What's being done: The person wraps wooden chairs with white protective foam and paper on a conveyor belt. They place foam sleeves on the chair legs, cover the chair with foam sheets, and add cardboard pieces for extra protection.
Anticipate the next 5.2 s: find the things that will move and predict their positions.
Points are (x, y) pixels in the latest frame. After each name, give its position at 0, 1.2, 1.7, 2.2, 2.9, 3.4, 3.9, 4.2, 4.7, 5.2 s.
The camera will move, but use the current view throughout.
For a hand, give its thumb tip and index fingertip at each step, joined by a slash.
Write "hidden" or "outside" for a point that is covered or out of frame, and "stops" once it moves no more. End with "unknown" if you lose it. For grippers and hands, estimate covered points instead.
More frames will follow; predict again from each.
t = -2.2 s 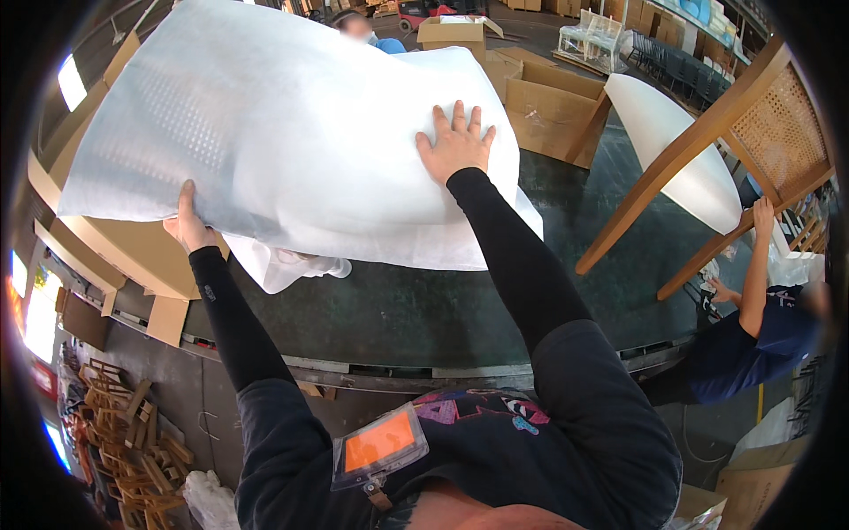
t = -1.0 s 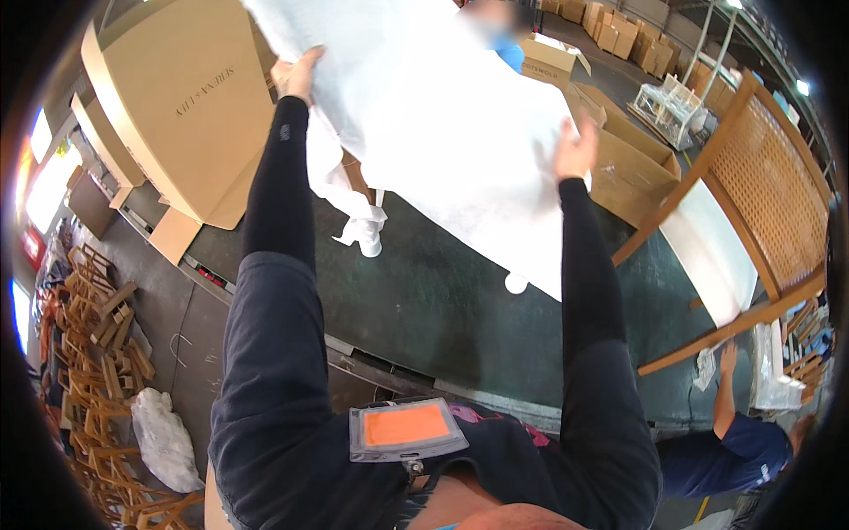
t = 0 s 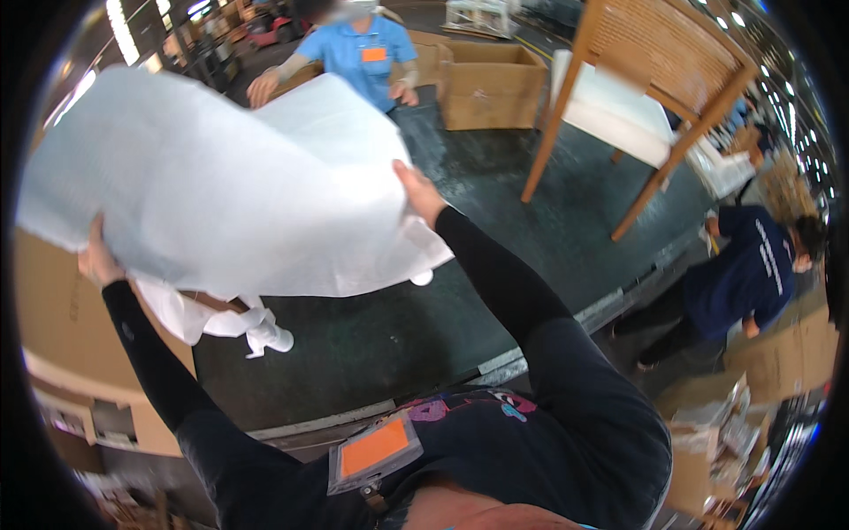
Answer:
chair wrapped in white sheet: (252, 199) (212, 216) stops
wooden cane-back chair with white seat: (637, 99) (666, 130) (632, 102) (604, 104) (566, 91) stops
long cardboard cap: hidden hidden hidden hidden hidden (165, 295) (168, 336) (166, 328) (159, 315) (163, 312)
left hand: (100, 211)/(94, 214) (521, 229)/(498, 215) (607, 162)/(588, 150) (462, 437)/(458, 441) (347, 483)/(353, 484) (236, 417)/(245, 418) (171, 342)/(180, 353) (174, 378)/(185, 393) (182, 344)/(160, 349) (181, 334)/(169, 338)
right hand: (393, 160)/(400, 166) (659, 166)/(671, 152) (607, 132)/(617, 116) (600, 111)/(616, 104) (391, 358)/(387, 341) (341, 389)/(332, 346) (336, 384)/(327, 347) (336, 389)/(327, 353) (335, 389)/(326, 353) (340, 394)/(326, 355)

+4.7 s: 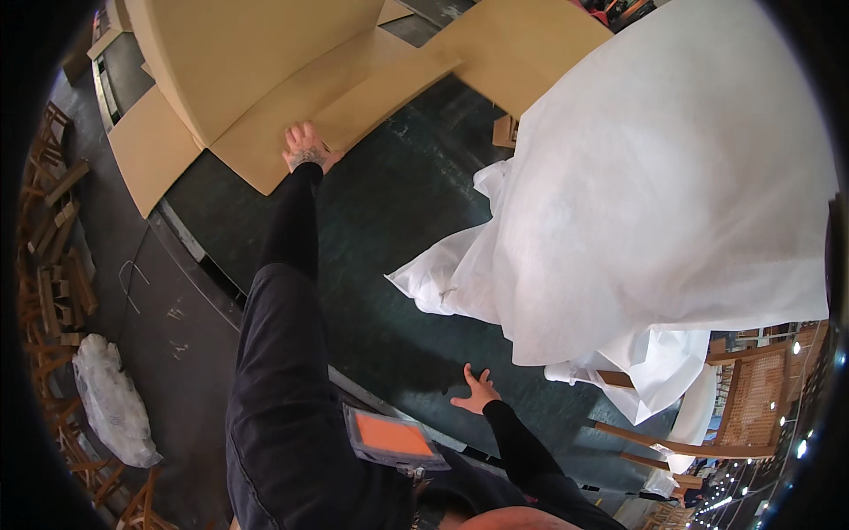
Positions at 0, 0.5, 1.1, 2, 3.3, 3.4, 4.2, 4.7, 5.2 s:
long cardboard cap: (378, 103) (378, 104) (318, 129) (359, 528) hidden hidden hidden hidden hidden
left hand: (341, 155)/(305, 115) (352, 144)/(327, 121) (293, 210)/(284, 205) outside unknown
right hand: (448, 401)/(466, 361) (447, 408)/(467, 365) (443, 404)/(464, 363) (343, 426)/(319, 377) unknown

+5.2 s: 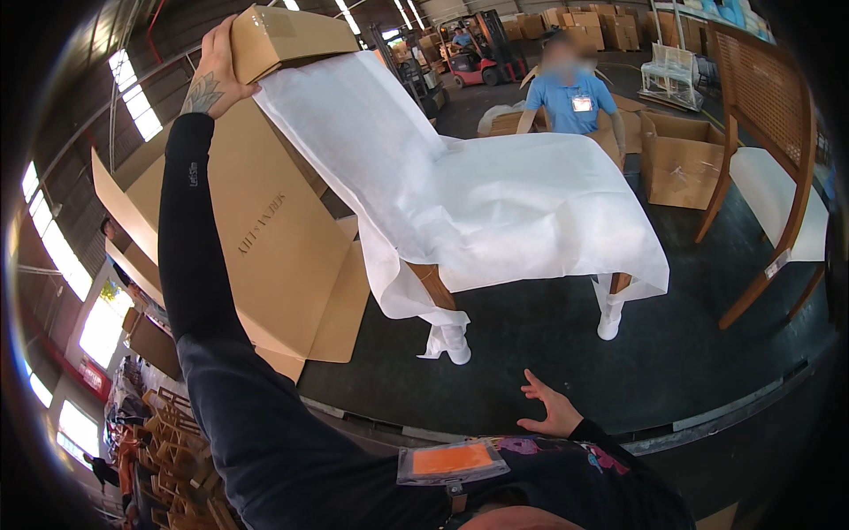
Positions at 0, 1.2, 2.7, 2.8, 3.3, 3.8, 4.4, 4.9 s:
wooden cane-back chair with white seat: (772, 172) (772, 172) (772, 172) (772, 172) (772, 172) (772, 172) (784, 205) (771, 205)
long cardboard cap: (289, 40) (298, 86) (313, 87) (440, 33) stops
left hand: (260, 77)/(237, 9) (277, 122)/(240, 74) (367, 61)/(358, 57) (391, 65)/(370, 49) (548, 232)/(544, 200) (557, 209)/(539, 190) (796, 213)/(776, 175) (792, 205)/(779, 193)
right hand: (519, 425)/(530, 369) (517, 433)/(511, 389) (556, 429)/(559, 400) (565, 433)/(567, 403) (673, 446)/(677, 420) (693, 445)/(697, 421) (822, 223)/(825, 211) (813, 220)/(813, 206)

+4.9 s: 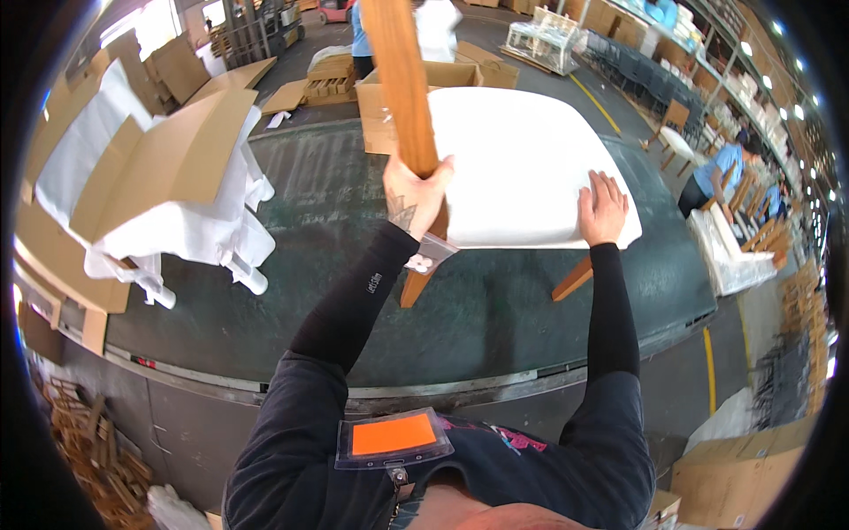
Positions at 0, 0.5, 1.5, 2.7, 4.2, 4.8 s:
wooden cane-back chair with white seat: (497, 159) (516, 132) (504, 130) (476, 174) (483, 144) (464, 145)
open cardboard box of foam sleeves: (391, 109) (391, 109) (397, 108) (239, 330) (225, 308) (225, 308)
white protective cover sheet: (435, 29) (435, 29) (435, 29) (435, 29) (435, 29) (420, 40)
left hand: (453, 159)/(427, 141) (380, 144)/(377, 146) (385, 125)/(383, 127) (173, 376)/(171, 376) (418, 165)/(376, 147) (333, 10)/outside
right hand: (583, 189)/(594, 171) (513, 161)/(520, 143) (520, 187)/(525, 173) (463, 141)/(470, 129) (613, 180)/(613, 176) (521, 38)/(533, 21)

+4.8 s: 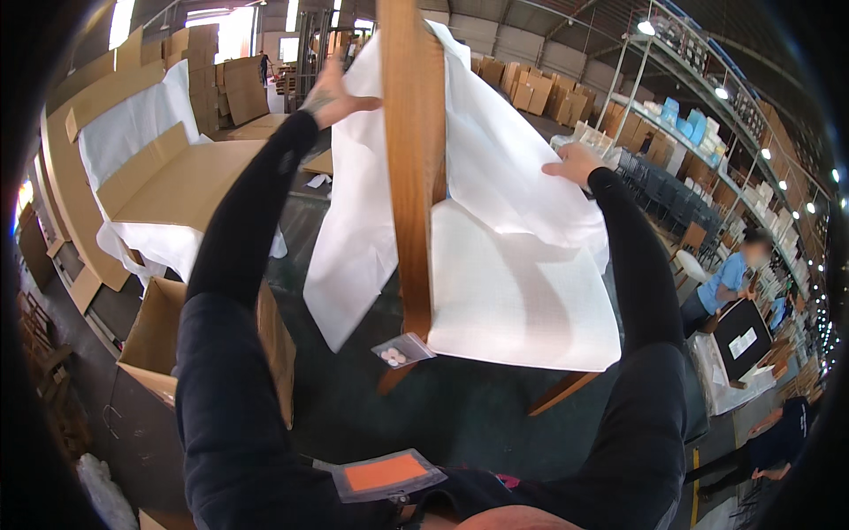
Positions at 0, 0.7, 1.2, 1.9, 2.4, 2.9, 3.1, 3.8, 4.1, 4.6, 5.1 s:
white protective cover sheet: (451, 152) (406, 141) (393, 153) (384, 186) (378, 205) (404, 239) (416, 256) (437, 196) stops
left hand: (377, 101)/(339, 47) (184, 86)/(189, 74) (231, 79)/(240, 63) (211, 238)/(200, 229) (322, 357)/(305, 351) (370, 424)/(354, 408) (402, 425)/(382, 415) (376, 452)/(370, 450) (177, 333)/(177, 332) (204, 344)/(180, 331) (176, 352)/(164, 339)
right hand: (545, 165)/(559, 147) (642, 97)/(642, 97) (606, 104)/(585, 82) (592, 223)/(601, 182) (542, 337)/(522, 336) (591, 375)/(604, 330) (570, 373)/(588, 340) (533, 464)/(528, 458) (453, 489)/(444, 478) (454, 504)/(452, 499) (440, 500)/(440, 499)

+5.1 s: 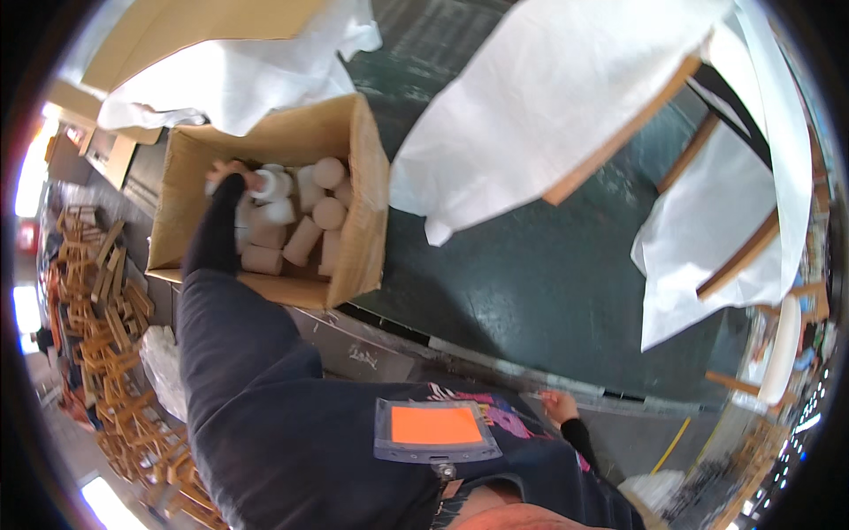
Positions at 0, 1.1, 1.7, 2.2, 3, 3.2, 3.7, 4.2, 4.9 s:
wooden cane-back chair with white seat: (723, 119) (723, 119) (723, 119) (723, 119) (722, 99) (728, 135) (690, 159) (693, 156) (690, 163)
white protective cover sheet: (624, 99) (624, 99) (468, 115) (465, 95) (547, 58) (553, 89) (492, 93) (489, 103) (514, 121)
white foam leg sleeve: (225, 183) (546, 330) (627, 356) (627, 356) (627, 356) (627, 356) (601, 264) (505, 282) (589, 266)
white foam leg sleeve: (265, 184) (565, 340) (535, 342) (516, 344) (622, 130) (666, 143) (581, 261) (488, 308) (482, 320)
left hand: (255, 188)/(237, 172) (508, 291)/(496, 265) (545, 223)/(532, 219) (542, 143)/(511, 121) (574, 203)/(561, 194) (572, 166)/(547, 131) (598, 93)/(570, 59) (619, 64)/(595, 28) (614, 78)/(590, 37)
right hand: (536, 395)/(535, 391) (560, 335)/(564, 317) (532, 354)/(528, 336) (512, 362)/(513, 332) (609, 129)/(612, 91) (654, 137)/(650, 107) (577, 275)/(586, 255) (493, 330)/(495, 297) (578, 279)/(588, 258)

